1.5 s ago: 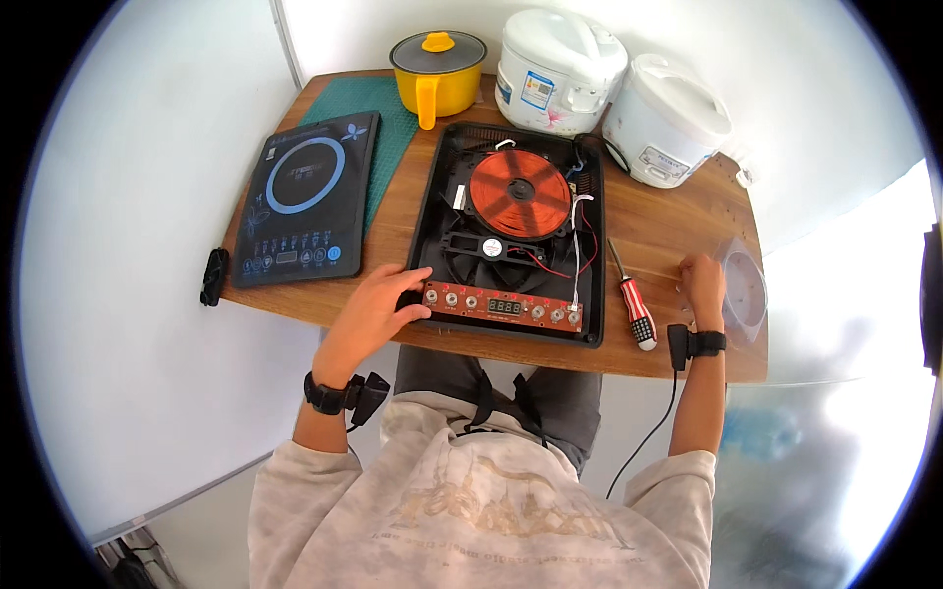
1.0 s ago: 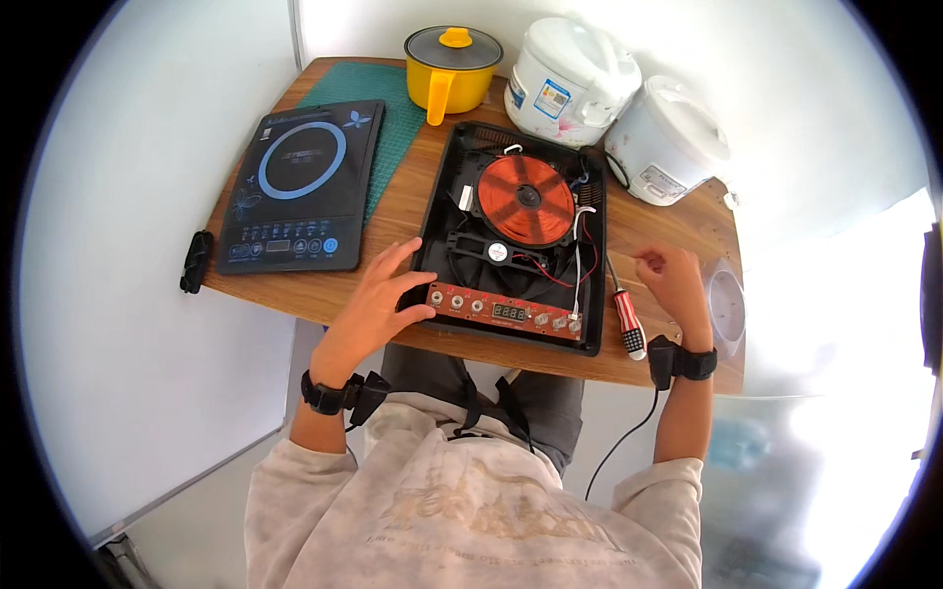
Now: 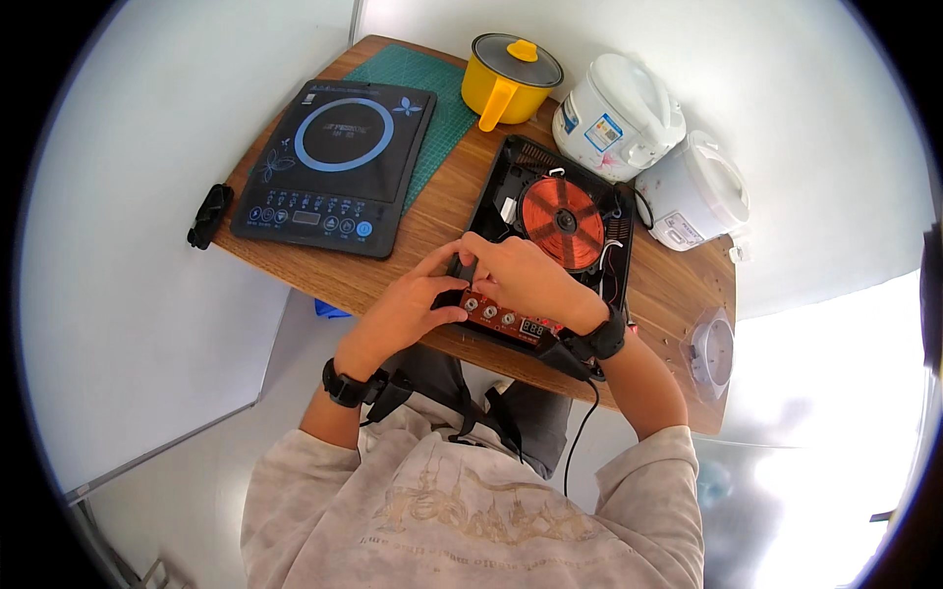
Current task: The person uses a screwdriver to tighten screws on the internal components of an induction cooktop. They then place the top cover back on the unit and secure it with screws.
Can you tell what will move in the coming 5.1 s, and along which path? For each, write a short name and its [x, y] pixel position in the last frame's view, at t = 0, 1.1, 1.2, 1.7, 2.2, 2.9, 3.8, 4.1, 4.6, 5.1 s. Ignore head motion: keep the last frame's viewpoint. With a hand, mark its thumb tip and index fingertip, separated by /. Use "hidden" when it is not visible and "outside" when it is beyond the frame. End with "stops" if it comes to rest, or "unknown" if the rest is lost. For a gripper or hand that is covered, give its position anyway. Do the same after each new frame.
left hand: [465, 319]/[469, 289] [466, 319]/[467, 294] [466, 320]/[467, 294] [466, 319]/[465, 294] [465, 317]/[460, 297] [463, 315]/[460, 286] [447, 309]/[452, 289] [447, 292]/[450, 287] stops
right hand: [478, 284]/[471, 261] [476, 277]/[463, 256] [475, 279]/[462, 255] [476, 279]/[467, 263] [472, 286]/[466, 282] [474, 287]/[474, 275] [654, 383]/[662, 374] [626, 376]/[639, 365] stops

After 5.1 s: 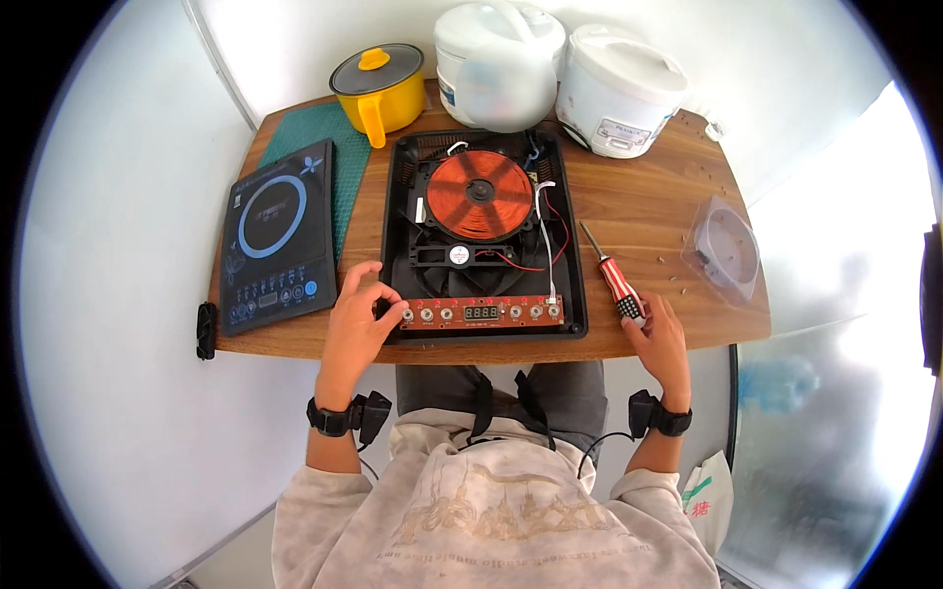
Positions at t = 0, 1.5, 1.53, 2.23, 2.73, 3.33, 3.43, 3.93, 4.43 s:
grey-handled screwdriver: hidden hidden hidden hidden [624, 302] [474, 255] [454, 256] [423, 248] [424, 250]
right hand: [628, 321]/[639, 297] [629, 319]/[647, 292] [631, 318]/[650, 290] [558, 343]/[580, 303] [636, 326]/[645, 306] [522, 244]/[494, 224] [479, 245]/[472, 221] [429, 251]/[429, 215] [426, 253]/[429, 216]

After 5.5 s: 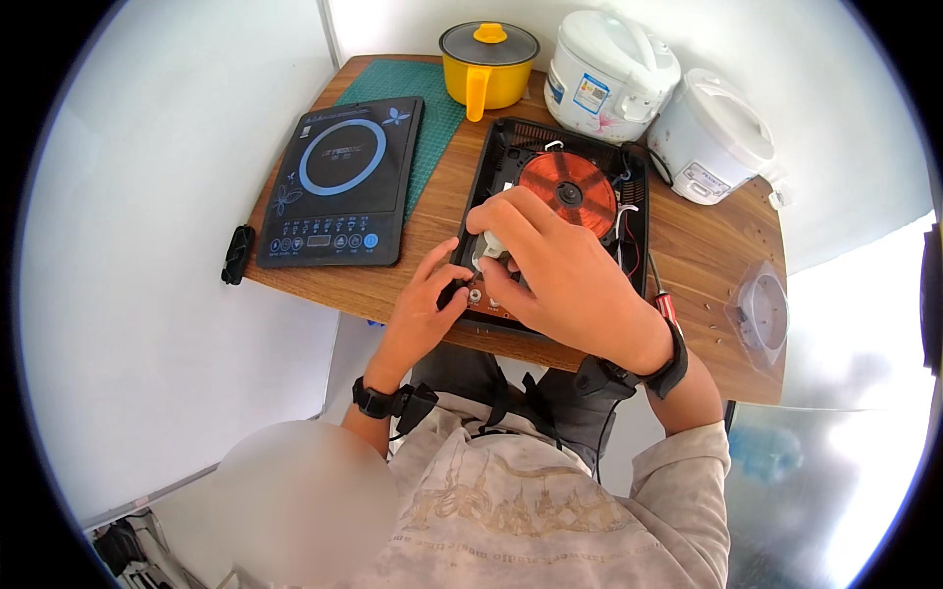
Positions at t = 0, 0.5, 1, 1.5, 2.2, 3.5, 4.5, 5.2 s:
grey-handled screwdriver: [489, 247] [471, 243] [456, 232] [455, 230] [453, 222] [487, 238] [498, 226] [502, 238]
left hand: [465, 293]/[468, 279] [465, 294]/[466, 277] [466, 294]/[468, 280] [465, 293]/[470, 278] [464, 260]/[455, 250] [491, 257]/[488, 228] [496, 253]/[490, 224] [466, 291]/[462, 243]
right hand: [490, 268]/[485, 231] [470, 258]/[459, 221] [426, 249]/[461, 220] [415, 238]/[468, 220] [417, 219]/[476, 228] [487, 230]/[494, 206] [510, 227]/[507, 194] [538, 238]/[508, 222]

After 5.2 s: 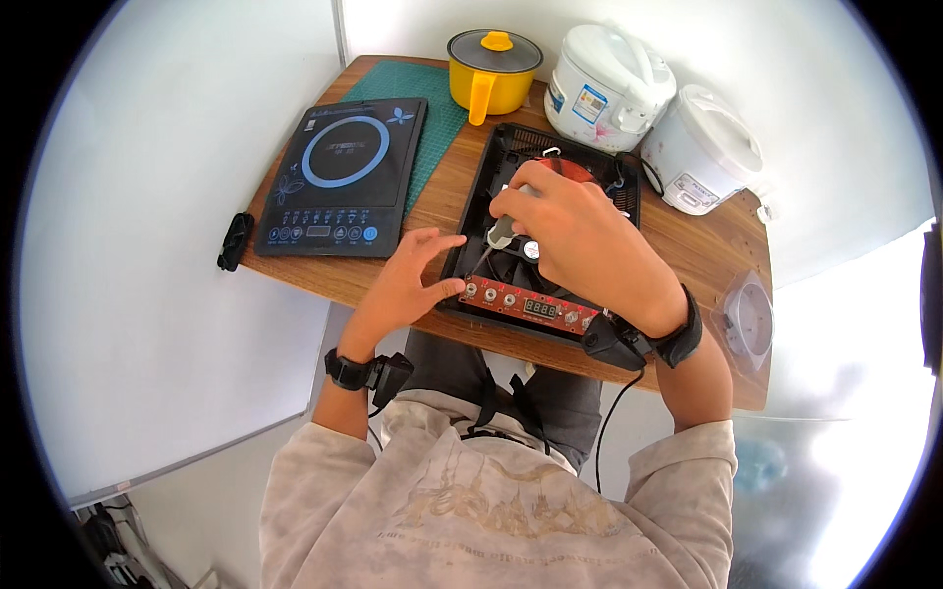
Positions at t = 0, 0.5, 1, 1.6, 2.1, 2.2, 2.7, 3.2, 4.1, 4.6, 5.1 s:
grey-handled screwdriver: [502, 231] [497, 256] [480, 256] [474, 245] [484, 226] [486, 225] [554, 228] [547, 243] [533, 232] stops
left hand: [462, 286]/[460, 240] [473, 302]/[468, 244] [474, 302]/[471, 250] [474, 302]/[465, 256] [475, 302]/[468, 249] [473, 301]/[466, 251] [477, 309]/[471, 275] stops
right hand: [536, 233]/[510, 215] [498, 230]/[522, 232] [468, 248]/[492, 213] [475, 258]/[470, 228] [462, 209]/[513, 197] [467, 205]/[517, 198] [555, 201]/[580, 204] [556, 233]/[572, 220] [550, 223]/[555, 208] stops

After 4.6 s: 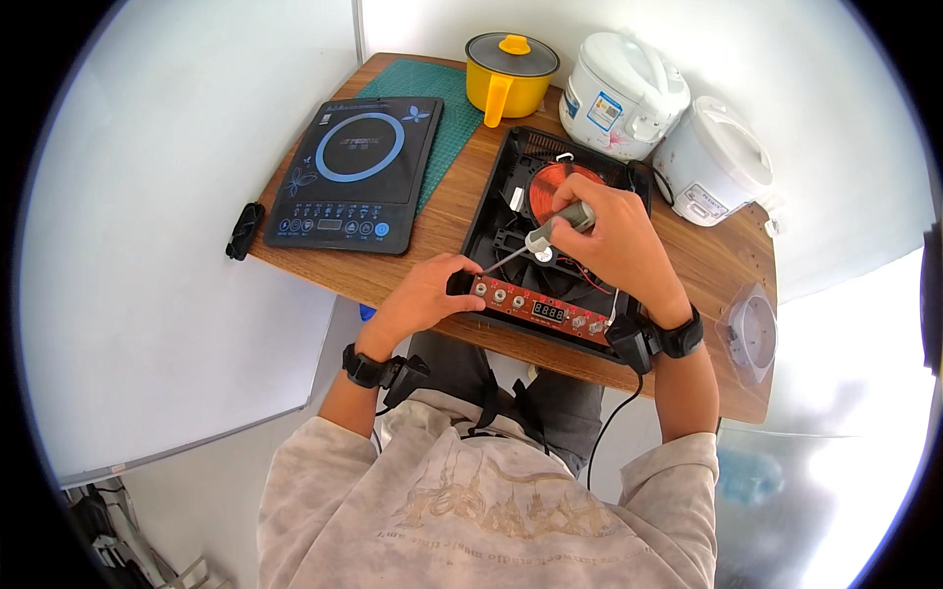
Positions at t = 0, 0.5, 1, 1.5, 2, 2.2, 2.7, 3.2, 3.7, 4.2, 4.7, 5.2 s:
grey-handled screwdriver: [544, 234] [546, 234] [544, 237] [543, 235] [543, 234] [544, 234] [534, 250] [525, 253] [536, 259] [697, 302] [693, 328] [677, 322]
right hand: [559, 226]/[567, 212] [562, 226]/[569, 210] [563, 231]/[567, 215] [555, 224]/[565, 212] [556, 213]/[566, 209] [558, 215]/[568, 211] [551, 261]/[549, 237] [522, 254]/[543, 239] [540, 244]/[565, 244] [711, 313]/[716, 312] [698, 341]/[706, 339] [677, 340]/[688, 336]

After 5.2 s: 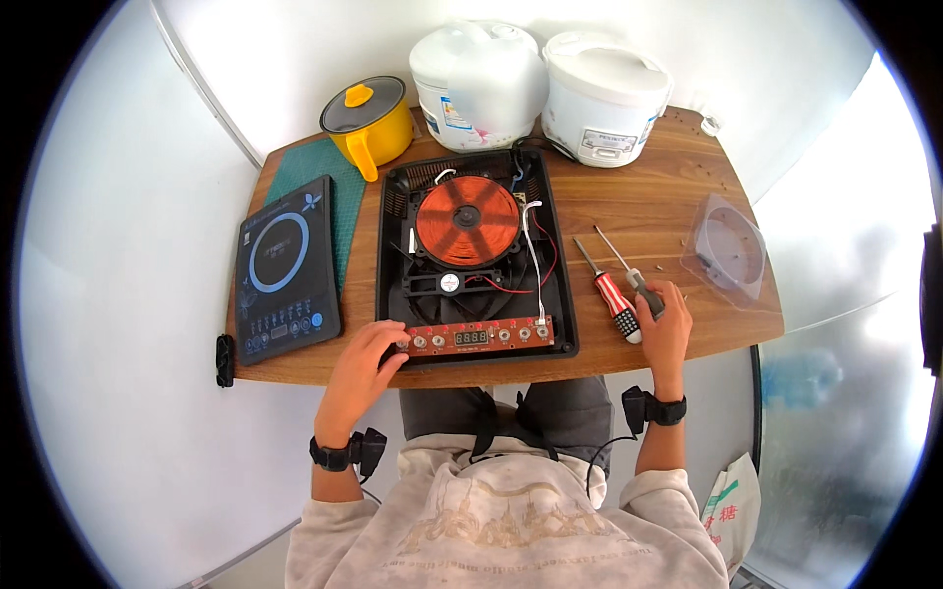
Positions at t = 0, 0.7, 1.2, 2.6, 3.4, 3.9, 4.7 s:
black cooktop top cover with blue ring: [284, 267] [284, 267] [285, 266] [240, 237] [217, 247] [224, 245] [366, 235]
left hand: [403, 355]/[402, 341] [389, 360]/[387, 343] [333, 349]/[324, 310] [224, 255]/[214, 237] [191, 228]/[184, 223] [127, 232]/[122, 230] [169, 250]/[190, 234]
right hand: [643, 297]/[653, 287] [658, 302]/[663, 296] [613, 338]/[614, 333] [628, 333]/[629, 328] [641, 335]/[641, 331] [628, 335]/[630, 328] [516, 374]/[534, 318]

